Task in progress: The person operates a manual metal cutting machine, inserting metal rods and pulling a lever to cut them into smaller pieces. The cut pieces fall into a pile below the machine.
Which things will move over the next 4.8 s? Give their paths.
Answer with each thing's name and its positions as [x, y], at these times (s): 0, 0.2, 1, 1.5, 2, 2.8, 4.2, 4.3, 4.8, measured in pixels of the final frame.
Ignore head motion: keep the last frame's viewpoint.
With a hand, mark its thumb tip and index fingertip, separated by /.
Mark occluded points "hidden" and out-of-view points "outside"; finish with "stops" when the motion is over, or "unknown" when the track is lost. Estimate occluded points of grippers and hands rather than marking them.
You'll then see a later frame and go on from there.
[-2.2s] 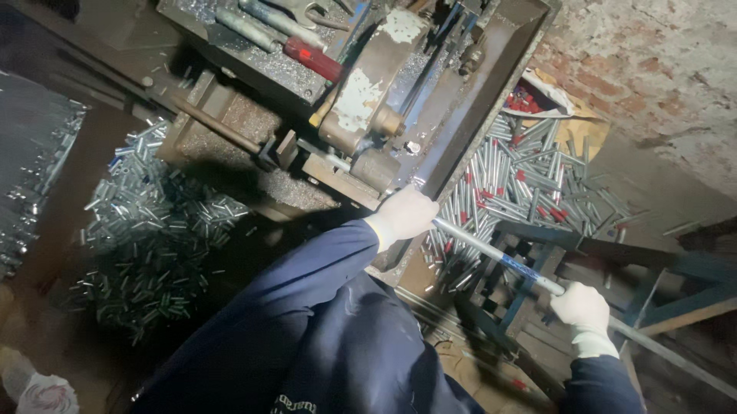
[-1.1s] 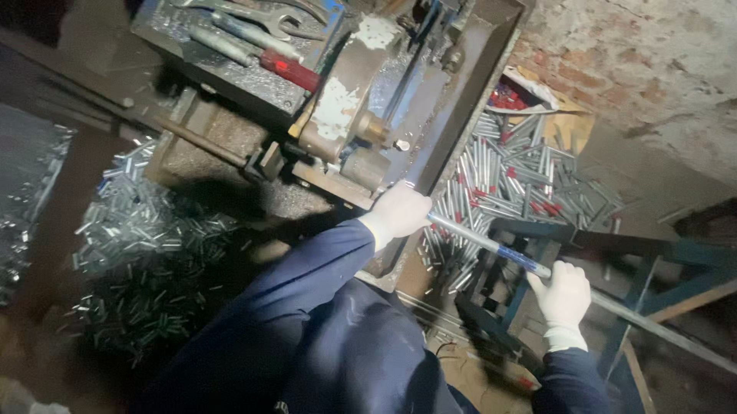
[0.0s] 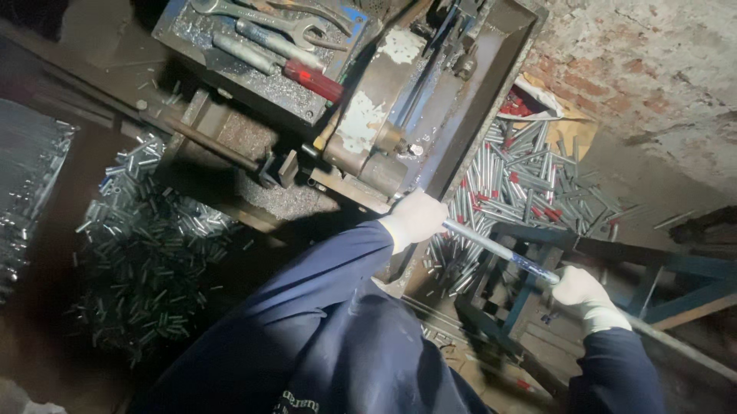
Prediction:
right hand: [553, 288]/[549, 286] [551, 282]/[554, 285] [571, 292]/[580, 310] [563, 291]/[569, 306] [564, 306]/[577, 306] [573, 306]/[585, 307] [553, 295]/[563, 297] [556, 293]/[563, 293] [560, 286]/[565, 283]

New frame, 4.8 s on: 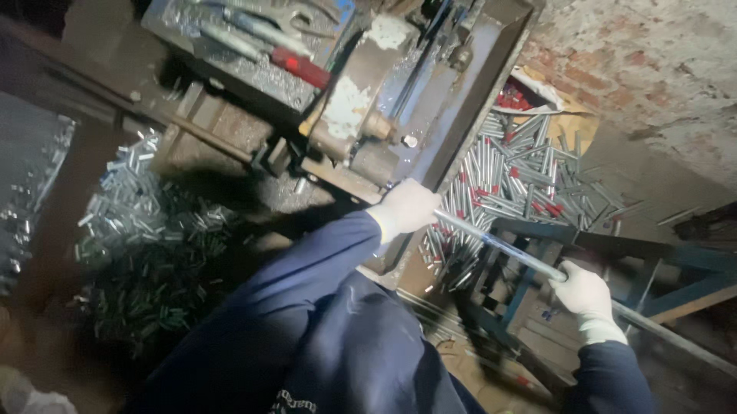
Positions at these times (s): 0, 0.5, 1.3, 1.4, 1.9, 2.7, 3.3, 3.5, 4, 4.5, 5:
long silver metal rod: [521, 256] [519, 272] [508, 269] [507, 270] [512, 269] [520, 264] [517, 271] [514, 272] [525, 264] [525, 257] [516, 271]
left hand: [438, 218]/[428, 210] [436, 233]/[424, 223] [429, 234]/[423, 228] [431, 236]/[424, 228] [432, 235]/[425, 224] [436, 227]/[428, 222] [426, 232]/[419, 224] [426, 235]/[424, 222] [435, 228]/[429, 220] [436, 222]/[431, 211] [433, 232]/[426, 226]
right hand: [553, 281]/[559, 278] [583, 314]/[596, 309] [572, 313]/[580, 310] [565, 308]/[581, 305] [559, 303]/[576, 301] [574, 304]/[586, 302] [535, 281]/[544, 284] [542, 295]/[546, 293] [546, 294]/[554, 286] [545, 276]/[551, 266] [581, 313]/[593, 310]

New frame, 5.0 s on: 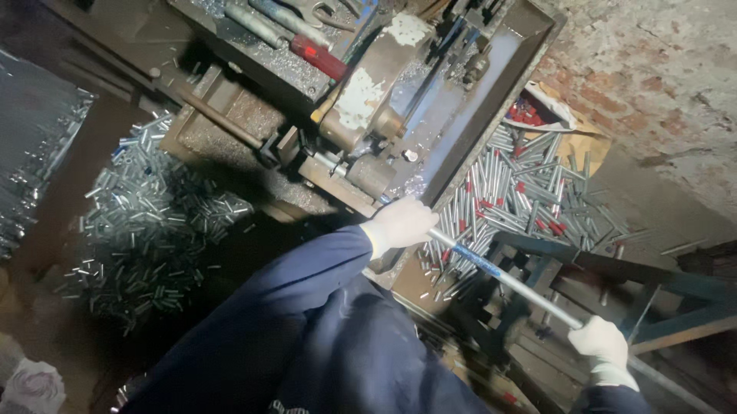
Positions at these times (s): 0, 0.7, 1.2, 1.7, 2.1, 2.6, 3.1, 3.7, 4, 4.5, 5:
long silver metal rod: [511, 283] [506, 279] [508, 281] [506, 280] [518, 279] [517, 277] [517, 271] [520, 278] [523, 277] [523, 269] [516, 283]
left hand: [431, 234]/[425, 227] [430, 241]/[431, 224] [429, 234]/[421, 227] [429, 233]/[423, 227] [433, 230]/[423, 228] [433, 227]/[426, 224] [440, 221]/[429, 219] [432, 226]/[430, 222] [436, 229]/[430, 223] [438, 224]/[434, 211] [431, 230]/[419, 222]
right hand: [575, 334]/[587, 333] [562, 323]/[572, 319] [542, 309]/[555, 318] [551, 318]/[561, 318] [561, 315]/[570, 316] [561, 312]/[560, 306] [531, 292]/[550, 293] [539, 300]/[552, 306] [545, 302]/[553, 300] [544, 291]/[547, 287] [573, 324]/[586, 332]

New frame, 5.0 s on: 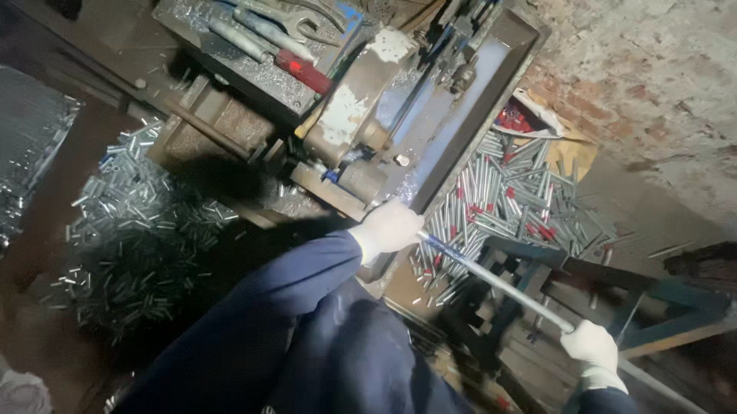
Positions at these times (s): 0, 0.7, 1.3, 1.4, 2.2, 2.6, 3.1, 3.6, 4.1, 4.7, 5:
left hand: [422, 238]/[411, 230] [417, 247]/[412, 235] [421, 244]/[416, 233] [422, 245]/[416, 233] [425, 241]/[417, 231] [421, 232]/[417, 233] [427, 234]/[418, 224] [417, 248]/[416, 232] [422, 239]/[419, 226] [429, 231]/[426, 218] [421, 241]/[413, 231]
right hand: [563, 329]/[576, 337] [552, 335]/[568, 336] [552, 328]/[563, 329] [548, 328]/[562, 328] [553, 325]/[565, 325] [556, 327]/[567, 331] [554, 309]/[562, 316] [522, 313]/[534, 311] [533, 314]/[537, 311] [542, 306]/[551, 294] [573, 336]/[581, 344]

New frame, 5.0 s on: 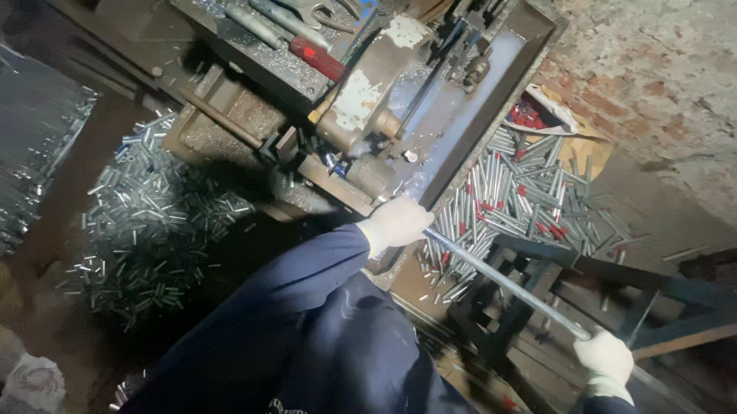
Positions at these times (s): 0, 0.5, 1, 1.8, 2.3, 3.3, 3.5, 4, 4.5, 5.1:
long silver metal rod: [509, 286] [506, 282] [510, 284] [519, 286] [517, 279] [512, 286] [520, 281] [522, 274] [514, 283] [506, 283]
right hand: [579, 333]/[587, 341] [569, 335]/[581, 336] [565, 328]/[578, 330] [572, 330]/[583, 328] [574, 332]/[586, 325] [531, 316]/[539, 320] [536, 303]/[540, 303] [548, 300]/[549, 297] [575, 323]/[581, 327] [563, 304]/[570, 317]

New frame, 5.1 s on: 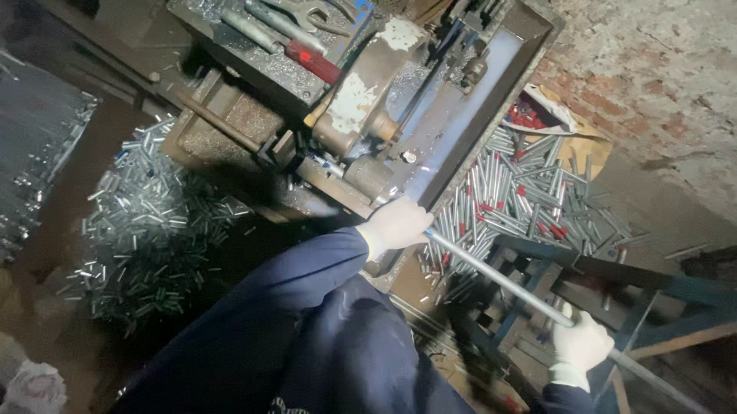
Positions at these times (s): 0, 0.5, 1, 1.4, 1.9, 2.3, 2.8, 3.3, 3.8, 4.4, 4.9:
long silver metal rod: [508, 285] [509, 284] [518, 285] [518, 283] [518, 275] [515, 286] [519, 282] [520, 272] [517, 282] [507, 286] [508, 286]
right hand: [566, 306]/[573, 319] [555, 303]/[557, 318] [557, 318]/[570, 321] [563, 320]/[568, 310] [557, 295]/[571, 313] [531, 298]/[545, 303] [543, 306]/[550, 305] [550, 301]/[551, 300] [584, 330]/[587, 326] [573, 316]/[576, 328] [569, 314]/[572, 330]

